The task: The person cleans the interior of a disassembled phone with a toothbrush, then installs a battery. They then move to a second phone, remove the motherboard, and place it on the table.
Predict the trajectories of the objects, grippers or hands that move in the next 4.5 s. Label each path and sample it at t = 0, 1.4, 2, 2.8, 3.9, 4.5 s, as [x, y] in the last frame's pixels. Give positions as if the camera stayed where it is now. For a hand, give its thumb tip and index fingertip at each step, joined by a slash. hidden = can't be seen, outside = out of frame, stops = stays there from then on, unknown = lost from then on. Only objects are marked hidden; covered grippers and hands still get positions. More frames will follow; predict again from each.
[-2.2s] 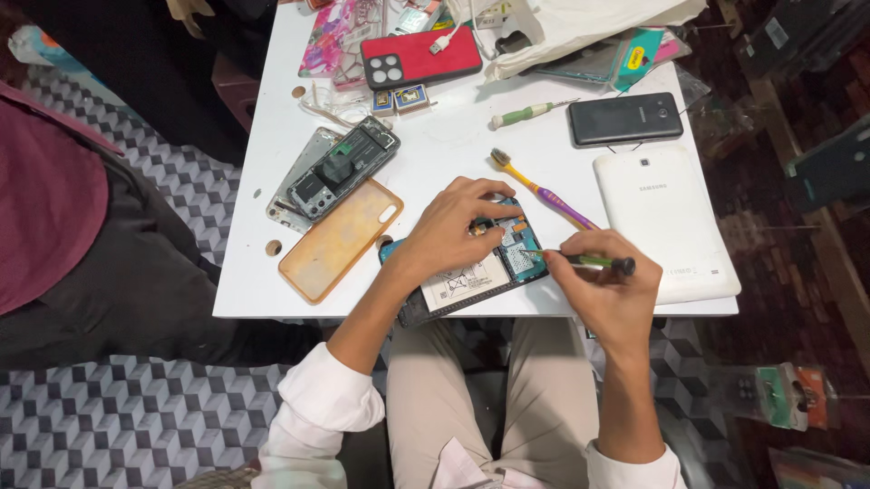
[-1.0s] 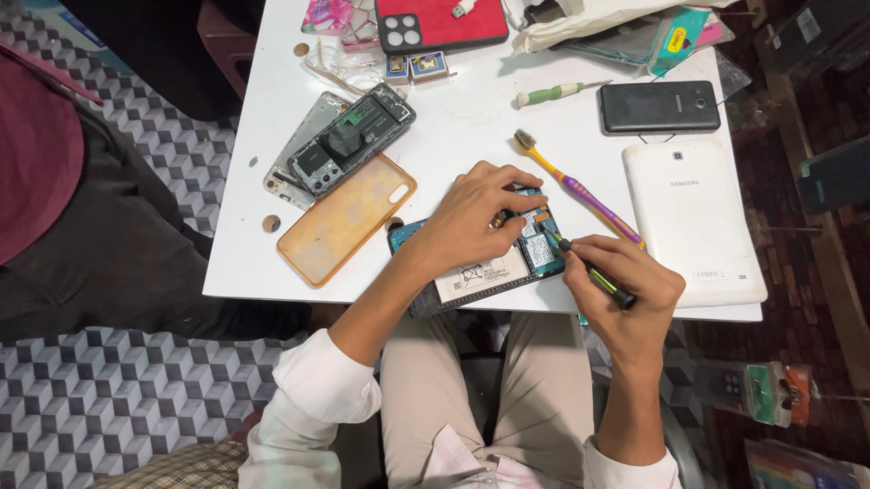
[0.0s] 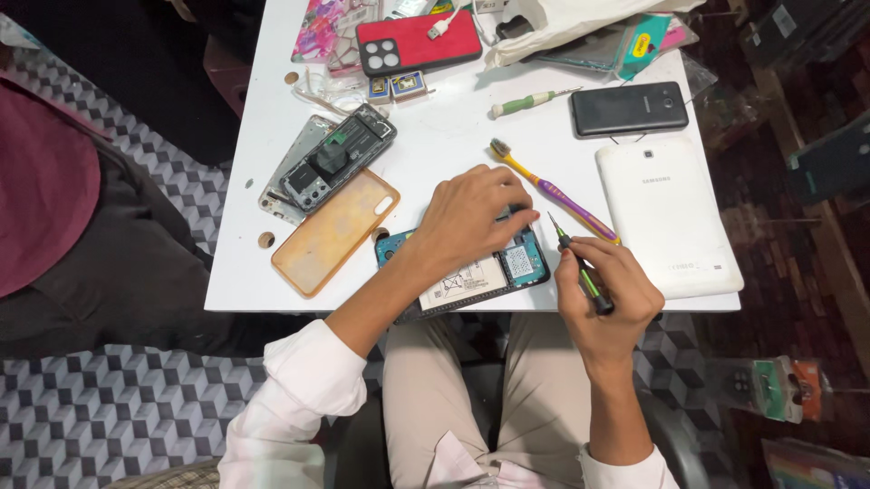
blue motherboard: [517, 247] [514, 226] [421, 223] [395, 131] [439, 132] [425, 132]
left hand: [530, 216]/[520, 210] [531, 272]/[510, 195] [487, 173]/[497, 151] [298, 78]/[377, 49] [504, 161]/[496, 77] [490, 158]/[463, 101]
right hand: [569, 251]/[574, 239] [570, 254]/[573, 241] [573, 255]/[574, 242] [573, 260]/[574, 245] [575, 258]/[578, 245] [567, 267]/[568, 259]

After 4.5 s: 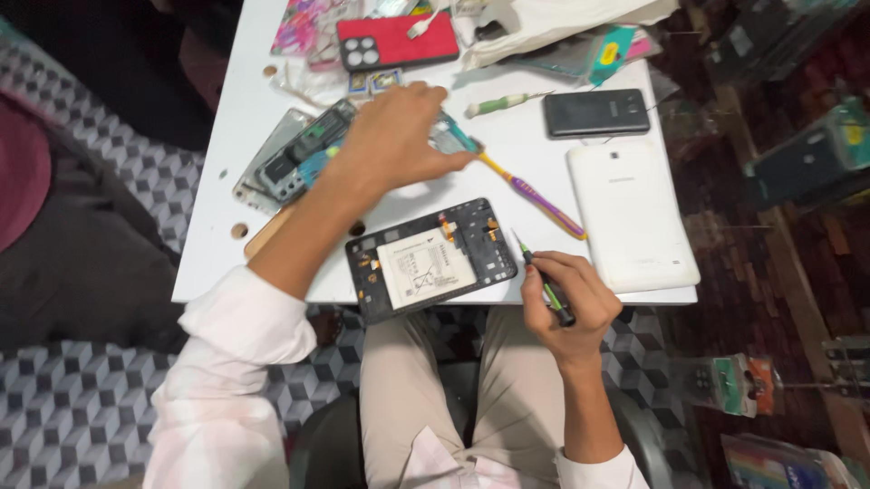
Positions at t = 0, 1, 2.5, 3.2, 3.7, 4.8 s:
black and green screwdriver: [544, 283] [520, 310] [487, 221] [499, 216] stops
blue motherboard: [401, 133] [291, 200] stops
opened tablet with battery: [431, 259] [431, 259] [426, 261] [438, 250] [434, 253] [427, 203]
left hand: [464, 160]/[439, 103] [264, 316]/[256, 295] [368, 290]/[363, 278] [441, 303]/[387, 251] [398, 326]/[381, 283] [353, 220]/[333, 191]
right hand: [536, 266]/[538, 258] [499, 296]/[500, 288] [510, 239]/[506, 222] [484, 254]/[503, 218] [504, 248]/[510, 212] [513, 238]/[511, 215]

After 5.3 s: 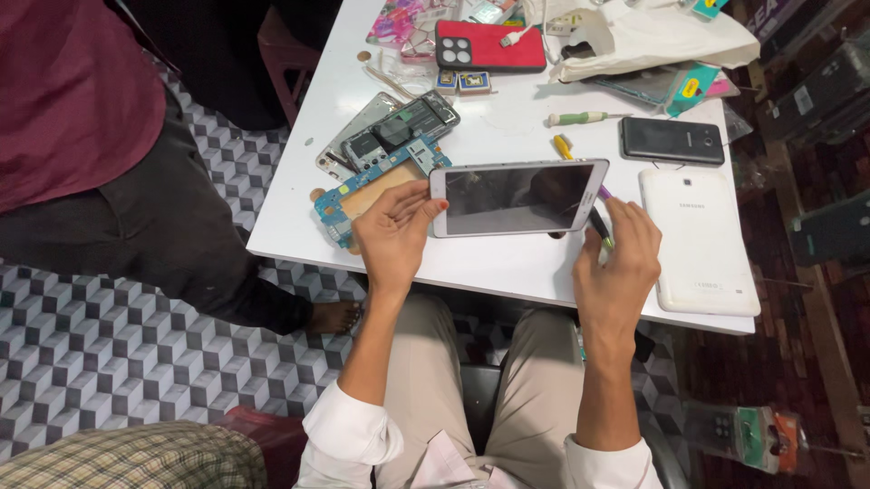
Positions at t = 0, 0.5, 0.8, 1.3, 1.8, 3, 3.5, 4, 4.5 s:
black and green screwdriver: [598, 224] [598, 224] [598, 224] [598, 224] [598, 224] [598, 224] [598, 224] [580, 210] [511, 213]
opened tablet with battery: [517, 198] [506, 235] [505, 238] [499, 234] [502, 237] [502, 237] [500, 243] [492, 238] [483, 232]
left hand: [438, 201]/[426, 183] [420, 258]/[419, 248] [425, 287]/[426, 272] [443, 285]/[431, 269] [444, 282]/[433, 271] [474, 278]/[429, 204] [479, 308]/[436, 215] [475, 308]/[422, 207] [467, 308]/[418, 196]
right hand: [594, 236]/[608, 197] [592, 252]/[587, 217] [592, 256]/[580, 220] [591, 268]/[570, 229] [591, 264]/[577, 236] [590, 262]/[578, 240] [590, 259]/[576, 241] [594, 232]/[592, 206] [493, 223]/[523, 209]

